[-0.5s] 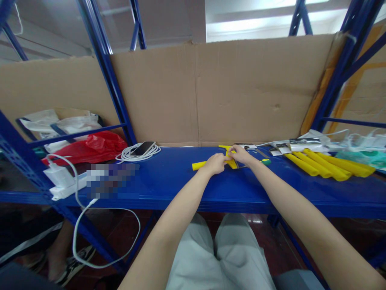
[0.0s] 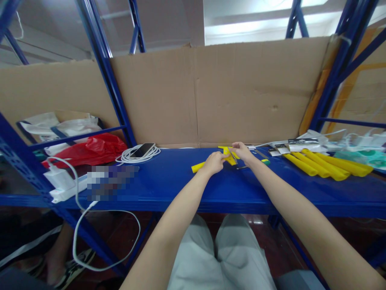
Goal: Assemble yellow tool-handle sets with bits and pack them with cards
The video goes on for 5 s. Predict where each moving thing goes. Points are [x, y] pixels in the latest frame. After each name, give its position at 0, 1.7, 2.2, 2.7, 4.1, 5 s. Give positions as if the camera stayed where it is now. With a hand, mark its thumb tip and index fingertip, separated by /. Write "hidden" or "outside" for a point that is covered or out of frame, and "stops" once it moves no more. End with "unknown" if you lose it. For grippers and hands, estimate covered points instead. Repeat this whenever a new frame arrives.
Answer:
left hand: [223, 160]/[229, 156] [213, 147]/[214, 145] [216, 159]/[217, 156] [220, 158]/[221, 156] stops
right hand: [230, 149]/[231, 146] [252, 157]/[251, 154] [249, 155]/[250, 153] unknown

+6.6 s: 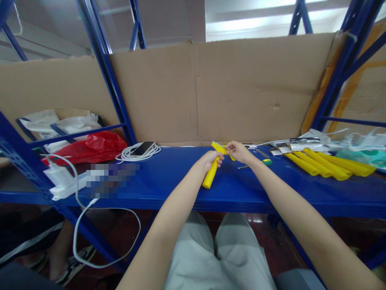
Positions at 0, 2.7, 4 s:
green and yellow screwdriver: [258, 164] [234, 143] [234, 145]
left hand: [223, 155]/[225, 152] [214, 146]/[216, 148] unknown
right hand: [227, 152]/[226, 149] [238, 138]/[240, 139] [237, 135]/[241, 141]

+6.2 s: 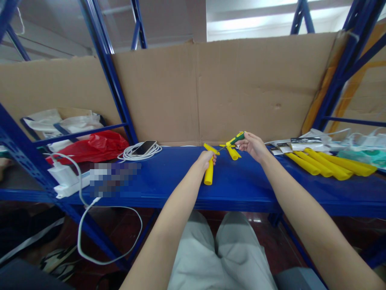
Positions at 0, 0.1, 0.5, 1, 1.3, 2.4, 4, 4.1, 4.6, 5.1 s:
right hand: [242, 130]/[240, 135] [242, 130]/[241, 135] [237, 135]/[240, 140] [234, 140]/[236, 143] [237, 137]/[239, 141] [238, 138]/[236, 139] [237, 138]/[236, 139] [236, 138]/[236, 140] [236, 136]/[237, 139] [237, 137]/[239, 142]

